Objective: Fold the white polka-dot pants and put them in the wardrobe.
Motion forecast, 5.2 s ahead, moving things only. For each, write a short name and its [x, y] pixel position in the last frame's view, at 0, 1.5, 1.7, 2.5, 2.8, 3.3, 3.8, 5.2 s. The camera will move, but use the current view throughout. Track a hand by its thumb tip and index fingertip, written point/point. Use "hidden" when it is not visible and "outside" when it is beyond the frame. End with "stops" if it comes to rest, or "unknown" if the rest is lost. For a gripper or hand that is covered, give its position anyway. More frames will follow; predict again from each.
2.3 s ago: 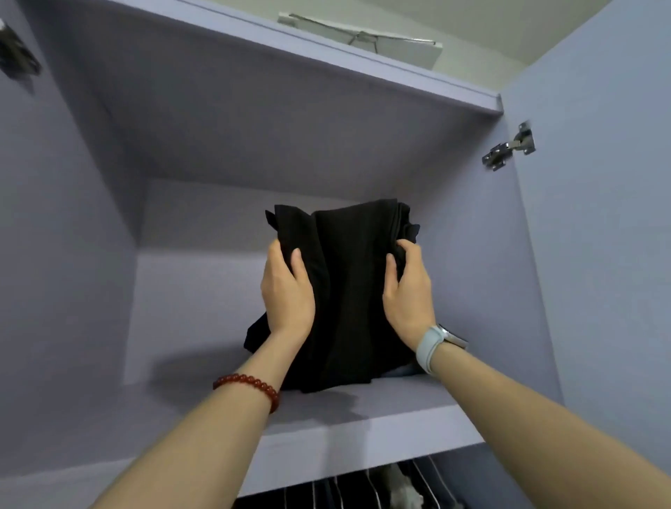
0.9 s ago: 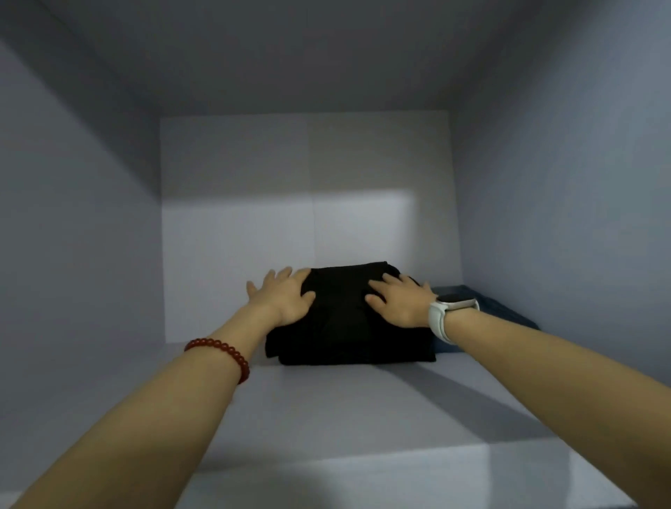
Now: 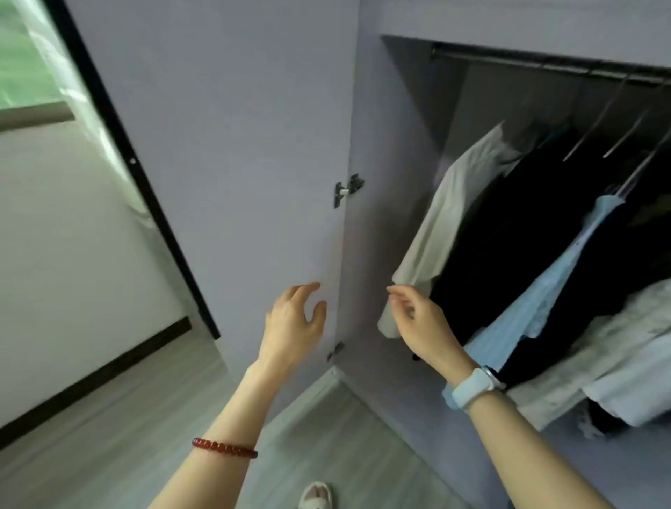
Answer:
left hand: [321, 298]/[318, 277] outside outside unknown
right hand: [392, 299]/[383, 287] outside outside unknown

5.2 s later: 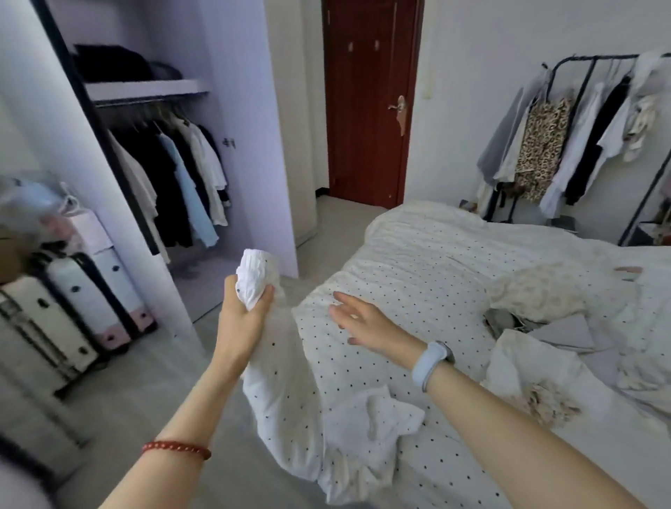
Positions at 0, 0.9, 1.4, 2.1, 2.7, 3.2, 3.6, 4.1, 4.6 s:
white polka-dot pants: [291, 404] [284, 343] [345, 350] [363, 368] [351, 342] [369, 281] [402, 257] [401, 312] [395, 327]
left hand: [273, 281]/[259, 279] [274, 230]/[275, 235] [336, 223]/[325, 229] [343, 247]/[352, 246] [329, 226]/[328, 218] [360, 162]/[364, 158] [408, 184]/[403, 185] [405, 251]/[399, 244] [400, 299]/[398, 291]
right hand: [328, 302]/[331, 289] [320, 230]/[310, 228] [342, 218]/[342, 243] [371, 251]/[376, 263] [384, 219]/[364, 213] [423, 165]/[420, 176] [446, 187]/[445, 193] [434, 257]/[435, 258] [410, 301]/[414, 295]

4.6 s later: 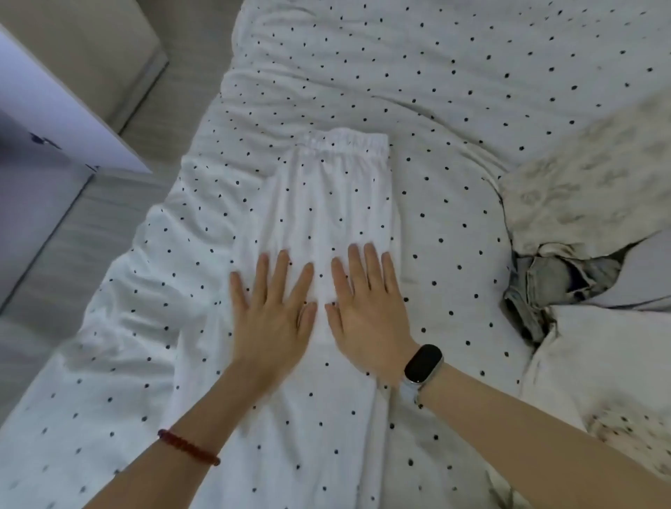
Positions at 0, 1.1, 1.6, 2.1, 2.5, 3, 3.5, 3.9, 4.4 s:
white polka-dot pants: [315, 336] [258, 499] outside [269, 505] [273, 480] outside [274, 484] [273, 494] [299, 410]
left hand: [307, 300]/[303, 265] outside outside outside outside outside outside outside/[241, 504] [236, 399]/[208, 356]
right hand: [334, 301]/[344, 266] outside outside outside outside outside outside outside [343, 375]/[347, 330]

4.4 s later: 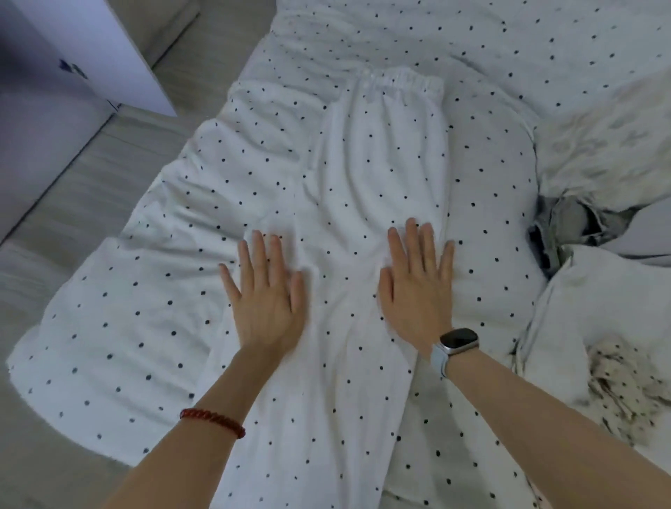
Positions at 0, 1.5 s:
white polka-dot pants: [344, 294] [365, 197]
left hand: [293, 272]/[269, 236] [376, 97]/[337, 48]
right hand: [385, 270]/[391, 235] [425, 83]/[430, 65]

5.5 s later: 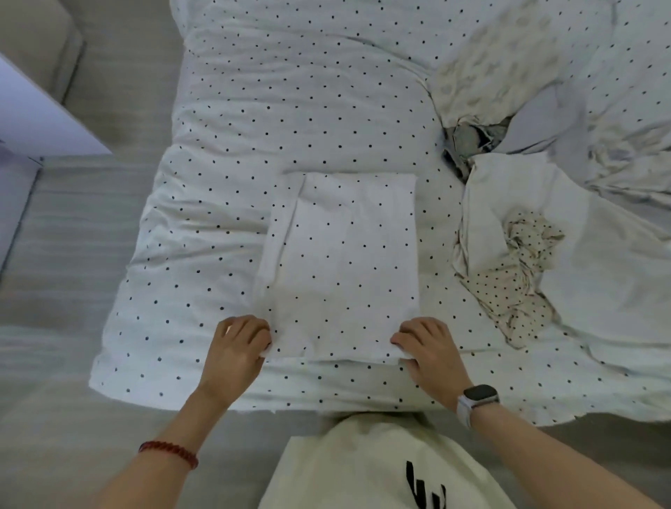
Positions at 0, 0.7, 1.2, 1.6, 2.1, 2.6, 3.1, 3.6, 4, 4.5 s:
white polka-dot pants: [341, 268] [340, 275] [340, 266] [342, 257] [338, 253] [341, 257] [343, 259] [340, 272] [329, 290] [342, 327]
left hand: [254, 338]/[263, 343] [326, 216]/[313, 192] [294, 174]/[290, 181] [289, 176]/[291, 184] [281, 174]/[275, 175] [328, 186]/[316, 167] [313, 171]/[309, 145] [351, 290]/[351, 258] [282, 285]/[283, 275] [300, 382]/[318, 323]
right hand: [405, 343]/[395, 336] [354, 227]/[350, 207] [397, 175]/[405, 173] [397, 174]/[398, 176] [402, 173]/[403, 176] [380, 179]/[384, 168] [387, 182]/[389, 176] [364, 199]/[370, 199] [383, 283]/[375, 265] [378, 355]/[374, 352]

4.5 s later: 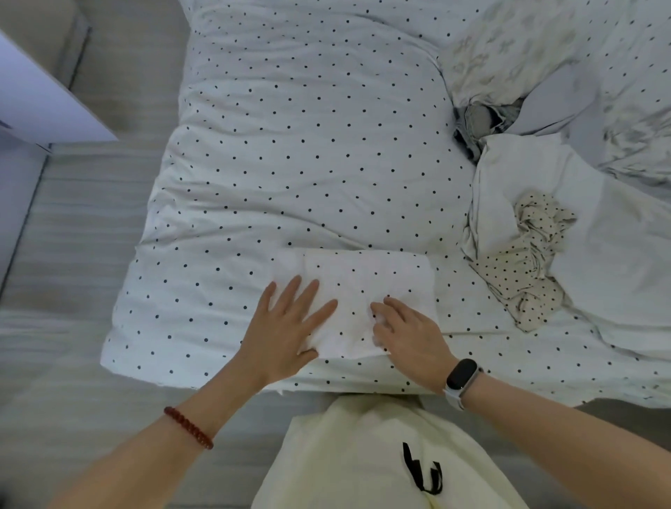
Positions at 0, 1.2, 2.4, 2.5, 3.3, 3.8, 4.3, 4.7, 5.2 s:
white polka-dot pants: [351, 304] [348, 310] [345, 307] [346, 309] [260, 265] hidden hidden hidden hidden
left hand: [309, 358]/[327, 301] [284, 255]/[290, 268] [300, 278]/[260, 258] [303, 284]/[269, 270] [158, 250]/[169, 259] unknown
right hand: [387, 331]/[383, 329] [415, 269]/[420, 269] [396, 292]/[428, 267] [396, 296]/[430, 286] [323, 215]/[336, 202] unknown

